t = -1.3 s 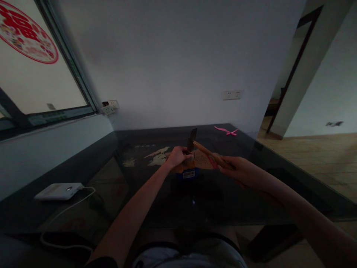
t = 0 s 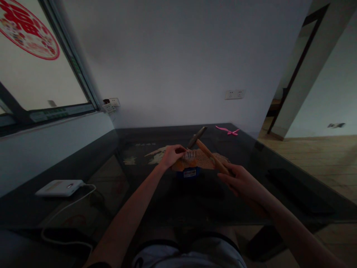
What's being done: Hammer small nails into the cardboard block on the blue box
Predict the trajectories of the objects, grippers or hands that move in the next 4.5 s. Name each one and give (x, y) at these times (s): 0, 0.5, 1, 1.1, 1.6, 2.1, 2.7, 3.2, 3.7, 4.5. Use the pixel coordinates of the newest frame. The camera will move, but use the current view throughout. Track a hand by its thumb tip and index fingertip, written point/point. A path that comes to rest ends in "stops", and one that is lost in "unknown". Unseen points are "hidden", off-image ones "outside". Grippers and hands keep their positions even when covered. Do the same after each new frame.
wooden-handled hammer: (211, 156) (212, 158) (213, 158) (218, 158) (263, 174) (257, 173) (266, 173) (286, 183) (246, 184) (220, 171)
brown cardboard block with nails: (199, 159) (199, 159) (199, 159) (199, 159) (197, 160) (198, 160) (197, 159) (221, 153) (226, 148) (226, 148)
small blue box: (189, 173) (189, 173) (189, 173) (189, 173) (189, 173) (190, 172) (189, 171) (211, 163) (216, 159) (217, 160)
left hand: (185, 153)/(186, 152) (185, 154)/(186, 154) (184, 155)/(185, 149) (181, 153)/(181, 147) (175, 175)/(175, 161) (187, 174)/(185, 162) (185, 174)/(182, 162) (209, 165)/(204, 152) (209, 160)/(204, 152) (203, 161)/(198, 157)
right hand: (217, 175)/(214, 170) (218, 176)/(216, 174) (220, 178)/(217, 174) (225, 177)/(222, 175) (266, 194)/(259, 185) (262, 193)/(259, 184) (272, 195)/(268, 187) (297, 202)/(294, 195) (260, 198)/(259, 190) (227, 173)/(224, 170)

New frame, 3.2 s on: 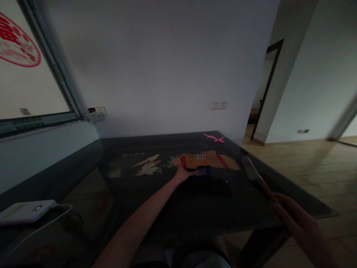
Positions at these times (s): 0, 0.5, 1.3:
wooden-handled hammer: (263, 186) (230, 189) (208, 178)
left hand: (197, 173)/(192, 160) (197, 168)/(192, 160) (191, 170)/(186, 165)
right hand: (272, 204)/(271, 197) (243, 202)/(242, 195) (214, 180)/(211, 177)

